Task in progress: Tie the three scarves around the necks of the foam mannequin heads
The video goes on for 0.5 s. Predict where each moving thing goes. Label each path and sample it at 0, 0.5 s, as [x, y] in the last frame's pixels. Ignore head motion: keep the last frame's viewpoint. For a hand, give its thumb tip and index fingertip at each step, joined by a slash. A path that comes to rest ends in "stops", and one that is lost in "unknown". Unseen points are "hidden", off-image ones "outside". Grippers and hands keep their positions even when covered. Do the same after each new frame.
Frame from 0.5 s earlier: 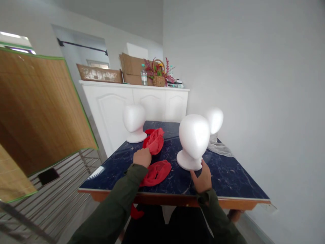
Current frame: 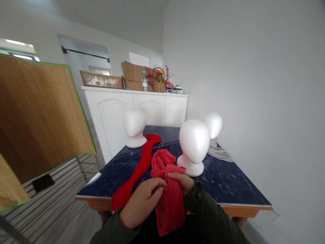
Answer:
coral pink scarf: [168, 188] [199, 209]
left hand: [164, 190]/[168, 186] [158, 225]/[170, 203]

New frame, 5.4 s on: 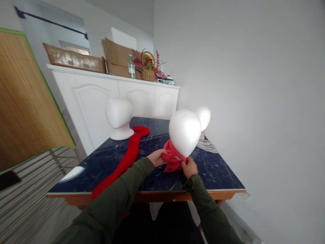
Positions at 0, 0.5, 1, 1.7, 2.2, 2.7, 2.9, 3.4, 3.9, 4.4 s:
white foam mannequin head: [184, 136] [177, 134] [178, 134] [212, 135] stops
coral pink scarf: [173, 159] [169, 164] [172, 158] [200, 154] [200, 158] [202, 160] stops
bright red scarf: [126, 160] [126, 160] [126, 160] [126, 160] [126, 160] [126, 160] [129, 156] [146, 157] [153, 150] [154, 149]
left hand: [168, 155]/[172, 154] [166, 174]/[166, 169] [183, 164]/[168, 148] [210, 161]/[200, 143] [208, 178]/[208, 168] [150, 167]/[148, 159] [129, 165]/[125, 163] [151, 185]/[155, 181] [122, 136]/[107, 133] [127, 130]/[113, 130]
right hand: [182, 162]/[182, 162] [176, 162]/[181, 158] [187, 149]/[184, 146] [212, 153]/[214, 148] [203, 163]/[205, 164] unknown

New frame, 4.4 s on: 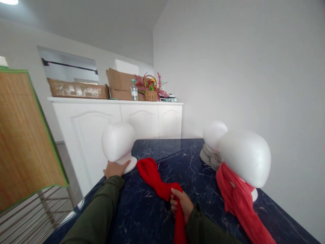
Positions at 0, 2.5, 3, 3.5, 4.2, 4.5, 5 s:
white foam mannequin head: [119, 146] [181, 206] stops
bright red scarf: [168, 190] outside outside outside outside outside outside
left hand: [130, 160]/[113, 162] [144, 206]/[139, 208] outside outside outside outside outside

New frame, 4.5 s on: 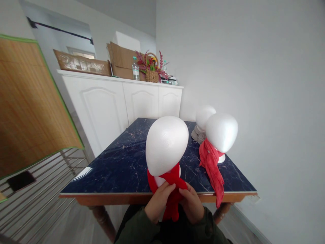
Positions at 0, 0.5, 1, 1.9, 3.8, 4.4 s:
white foam mannequin head: [167, 149] [167, 149] [167, 149] [167, 149] [258, 163] [253, 162]
bright red scarf: [172, 182] [173, 188] [170, 187] [181, 188] [245, 196] [235, 189]
left hand: [175, 183]/[179, 180] [163, 179]/[166, 173] [163, 177]/[168, 170] [166, 176]/[170, 168] [251, 203]/[236, 170] [205, 188]/[206, 172]
right hand: [179, 189]/[175, 181] [189, 172]/[192, 174] [184, 185]/[182, 177] [219, 195]/[221, 209] [251, 182]/[253, 170] [255, 192]/[272, 187]

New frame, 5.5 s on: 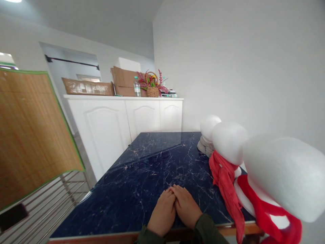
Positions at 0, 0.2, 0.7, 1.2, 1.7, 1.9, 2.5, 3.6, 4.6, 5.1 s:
white foam mannequin head: [284, 181] [284, 181] [284, 181] [284, 181] [284, 181] [284, 181] [284, 181] [278, 170] [174, 155] [171, 154]
bright red scarf: [264, 213] [264, 213] [264, 213] [264, 213] [264, 213] [264, 213] [264, 213] outside [183, 200] [170, 189]
left hand: [173, 203]/[181, 191] [174, 203]/[182, 192] [174, 203]/[182, 191] [173, 203]/[181, 192] [173, 203]/[181, 192] [174, 201]/[182, 191] [207, 216]/[214, 207] [249, 223]/[235, 175] [166, 184]/[168, 168] [147, 178]/[149, 172]

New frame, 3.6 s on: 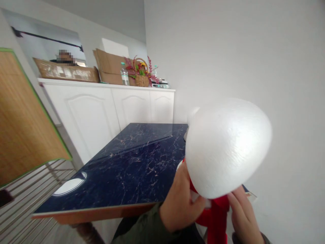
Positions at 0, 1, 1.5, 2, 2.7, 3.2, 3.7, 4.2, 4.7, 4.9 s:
white foam mannequin head: [225, 153] [155, 144] [153, 143] [153, 143] [153, 143] [153, 143] [153, 143] [153, 143] [151, 144] [150, 144]
bright red scarf: [215, 211] [161, 183] [152, 175] [151, 182] [146, 177] [152, 177] [148, 177] [148, 174] [174, 162] [175, 162]
left hand: [201, 194]/[195, 158] [146, 170]/[149, 156] [129, 164]/[132, 159] [142, 173]/[141, 164] [125, 183]/[130, 182] [141, 169]/[136, 168] [134, 172]/[135, 169] [124, 166]/[124, 163] [113, 160]/[114, 156] [116, 169]/[117, 164]
right hand: [228, 196]/[222, 182] [161, 165]/[164, 163] [176, 159]/[177, 152] [161, 174]/[158, 170] [176, 160]/[175, 162] [192, 155]/[187, 155] [180, 158]/[190, 153] [170, 174]/[170, 175] unknown

